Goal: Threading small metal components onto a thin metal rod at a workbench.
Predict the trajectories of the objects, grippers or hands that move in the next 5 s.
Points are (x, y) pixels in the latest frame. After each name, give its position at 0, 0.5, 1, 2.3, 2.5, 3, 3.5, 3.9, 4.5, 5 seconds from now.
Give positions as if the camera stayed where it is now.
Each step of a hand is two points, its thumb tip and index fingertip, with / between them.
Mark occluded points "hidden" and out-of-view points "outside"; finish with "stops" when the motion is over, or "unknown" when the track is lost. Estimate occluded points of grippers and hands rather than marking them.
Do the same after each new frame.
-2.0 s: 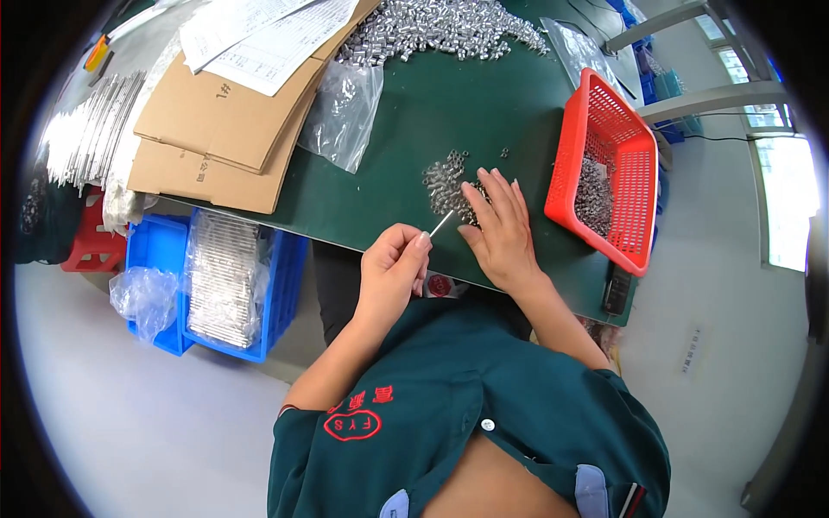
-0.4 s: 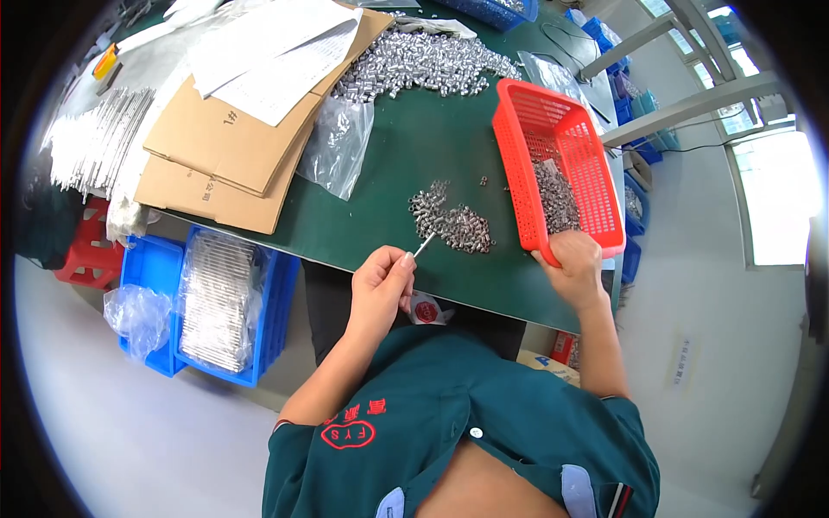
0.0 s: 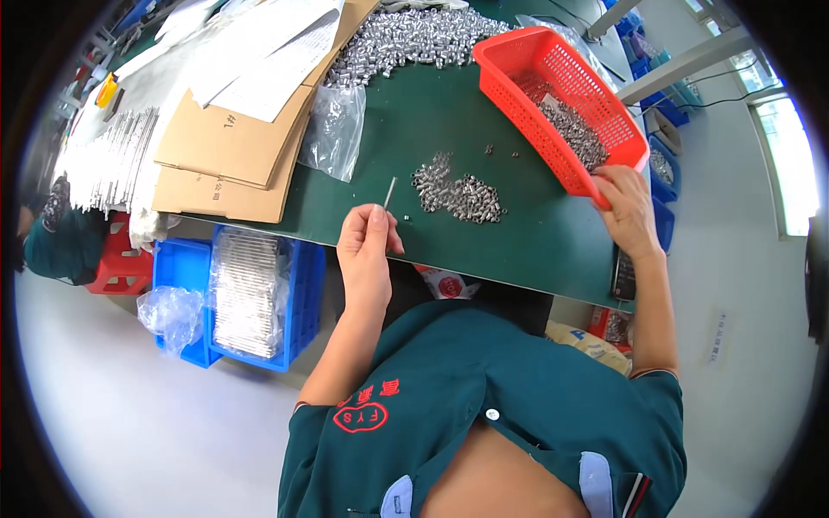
thin metal rod: (389, 194) (342, 187) (365, 195) (457, 239) (456, 237) (461, 236) (467, 250) (473, 258) (464, 233) (458, 237)
small metal ring: (407, 218) (373, 209) (416, 234) hidden hidden hidden hidden hidden hidden hidden
small metal ring: (516, 154) (516, 154) (516, 154) (516, 154) (508, 172) (485, 226) (501, 244) (506, 252) hidden hidden
small metal ring: (488, 150) (488, 150) (488, 150) (488, 150) (488, 150) (488, 150) (488, 150) (488, 150) (488, 150) (492, 167)
left hand: (378, 210)/(389, 215) (337, 204)/(342, 194) (359, 214)/(366, 214) (442, 245)/(443, 254) (437, 242)/(441, 251) (445, 240)/(448, 253) (452, 252)/(453, 264) (458, 260)/(459, 274) (448, 241)/(449, 251) (440, 245)/(442, 255)
right hand: (596, 203)/(596, 179) (389, 228)/(391, 219) (425, 236)/(428, 228) (511, 194)/(512, 175) (513, 165)/(514, 161) (487, 229)/(483, 224) (499, 246)/(500, 238) (503, 249)/(507, 244) (506, 187)/(505, 167) (498, 173)/(498, 168)

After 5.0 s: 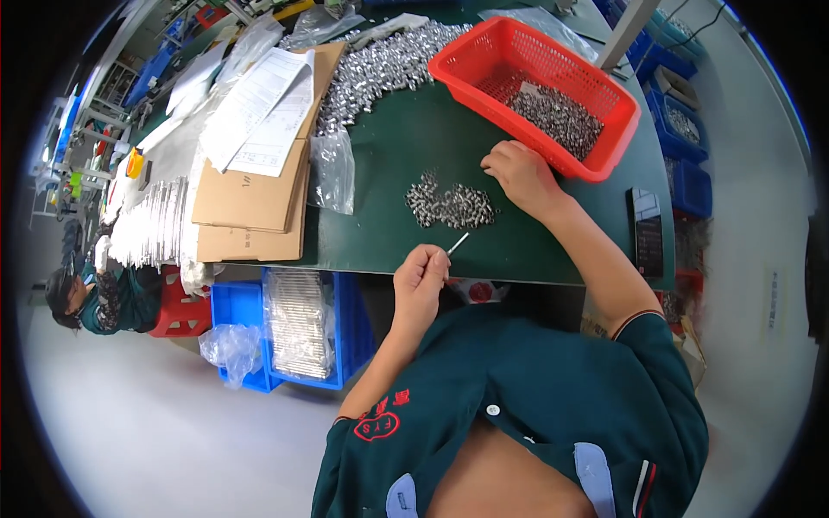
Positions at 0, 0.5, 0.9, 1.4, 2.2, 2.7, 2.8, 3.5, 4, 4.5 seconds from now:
thin metal rod: (457, 243) (475, 246) (486, 253) (487, 262) (480, 251) (486, 255) (485, 258) (493, 261) (472, 245) (480, 251)
small metal ring: (483, 168) (503, 233) (504, 245) (506, 253) hidden hidden hidden hidden hidden hidden
left hand: (441, 254)/(446, 263) (457, 253)/(461, 266) (468, 260)/(470, 271) (472, 265)/(474, 278) (463, 255)/(467, 268) (469, 260)/(472, 274) (470, 262)/(471, 275) (472, 260)/(472, 277) (455, 250)/(458, 266) (463, 255)/(466, 267)
right hand: (492, 173)/(491, 168) (513, 236)/(513, 229) (507, 248)/(503, 241) (507, 255)/(506, 248) (514, 238)/(512, 227) (505, 249)/(502, 243) (505, 249)/(502, 243) (501, 267)/(494, 250) (505, 219)/(504, 210) (500, 243)/(496, 237)

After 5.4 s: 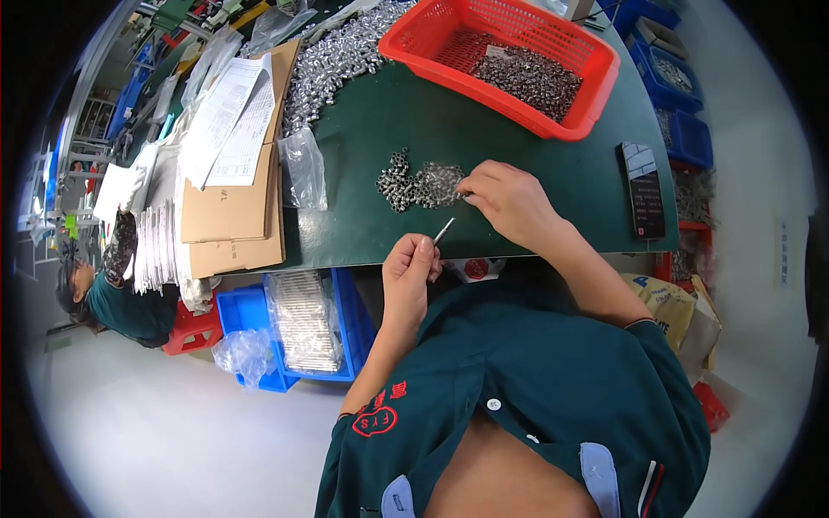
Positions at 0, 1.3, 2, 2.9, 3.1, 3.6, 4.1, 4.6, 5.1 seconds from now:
thin metal rod: hidden (455, 225) (458, 245) (450, 232) (460, 237) (460, 240) (462, 240) (462, 238) (448, 234)
right hand: (475, 198)/(470, 189) (473, 210)/(469, 210) (471, 250)/(467, 240) (483, 219)/(480, 213) (481, 224)/(477, 217) (479, 229)/(481, 221) (477, 234)/(475, 221) (480, 236)/(476, 223) (487, 200)/(483, 191)

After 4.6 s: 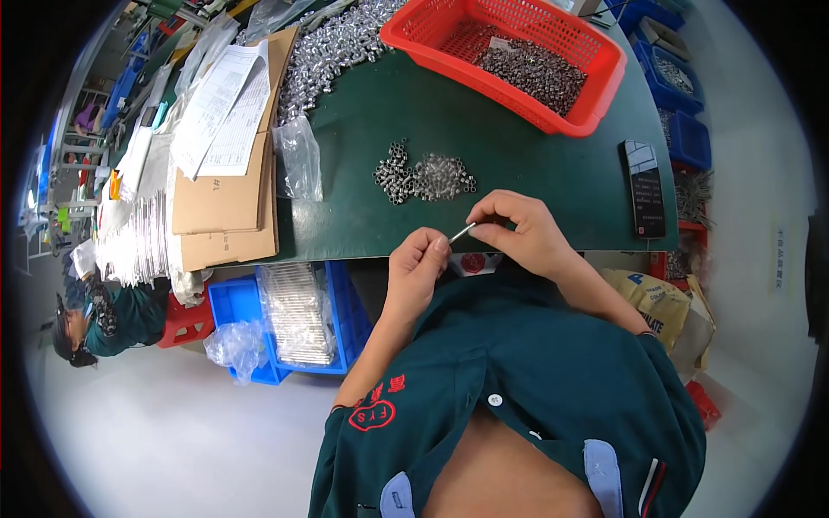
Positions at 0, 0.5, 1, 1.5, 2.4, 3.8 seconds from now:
thin metal rod: (461, 233) (447, 228) (451, 229) (455, 229) (471, 190) (424, 222)
right hand: (481, 231)/(477, 218) (487, 195)/(483, 185) (493, 205)/(493, 197) (473, 222)/(470, 213) (496, 196)/(487, 171) (479, 194)/(478, 175)

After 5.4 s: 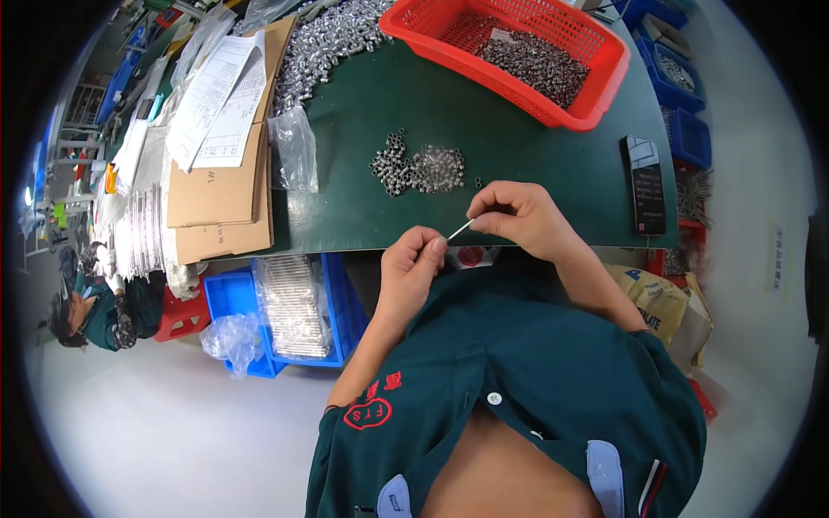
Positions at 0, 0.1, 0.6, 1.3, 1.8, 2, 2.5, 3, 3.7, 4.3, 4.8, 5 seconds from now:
thin metal rod: (460, 231) (461, 240) (473, 238) (444, 228) (450, 226) (451, 228) (460, 228) (460, 240) (443, 226) (443, 226) (451, 234) (455, 236)
left hand: (442, 239)/(444, 248) (445, 244)/(445, 251) (449, 245)/(455, 256) (425, 237)/(433, 248) (432, 234)/(436, 245) (435, 235)/(438, 247) (443, 239)/(449, 249) (439, 243)/(440, 258) (425, 234)/(432, 246) (424, 234)/(432, 245) (434, 243)/(437, 252) (437, 242)/(441, 253)
right hand: (477, 223)/(475, 215) (477, 231)/(479, 224) (465, 251)/(463, 239) (479, 190)/(480, 183) (469, 214)/(469, 208) (471, 218)/(467, 210) (475, 219)/(471, 213) (478, 227)/(477, 220) (487, 222)/(485, 209) (475, 205)/(472, 197) (472, 223)/(469, 214) (475, 228)/(471, 221)

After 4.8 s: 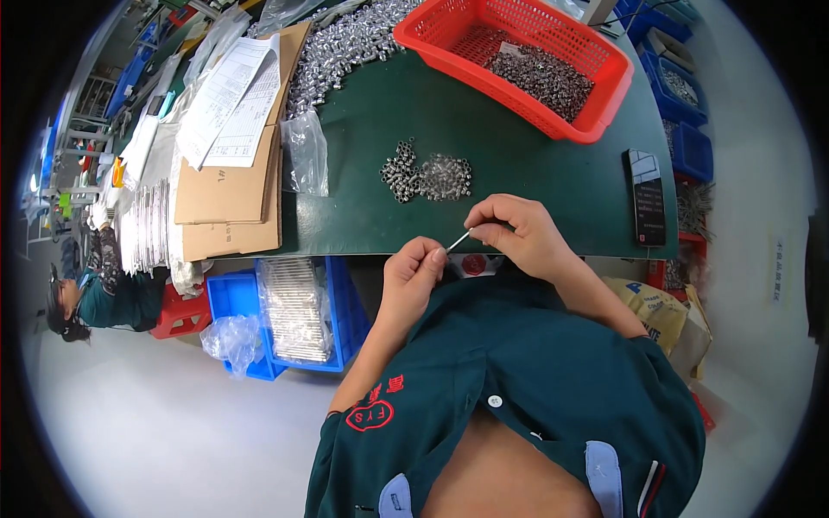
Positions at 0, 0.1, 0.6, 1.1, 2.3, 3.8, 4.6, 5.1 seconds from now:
thin metal rod: (457, 241) (460, 243) (443, 230) hidden (461, 235) (459, 246) (444, 232) hidden
left hand: (440, 249)/(443, 258) (443, 249)/(446, 259) (425, 239)/(434, 250) unknown
right hand: (478, 231)/(475, 222) (481, 235)/(477, 228) (483, 217)/(480, 200) (471, 201)/(470, 193) (477, 213)/(475, 213) (475, 237)/(477, 232) (487, 210)/(485, 196) (472, 203)/(473, 193)

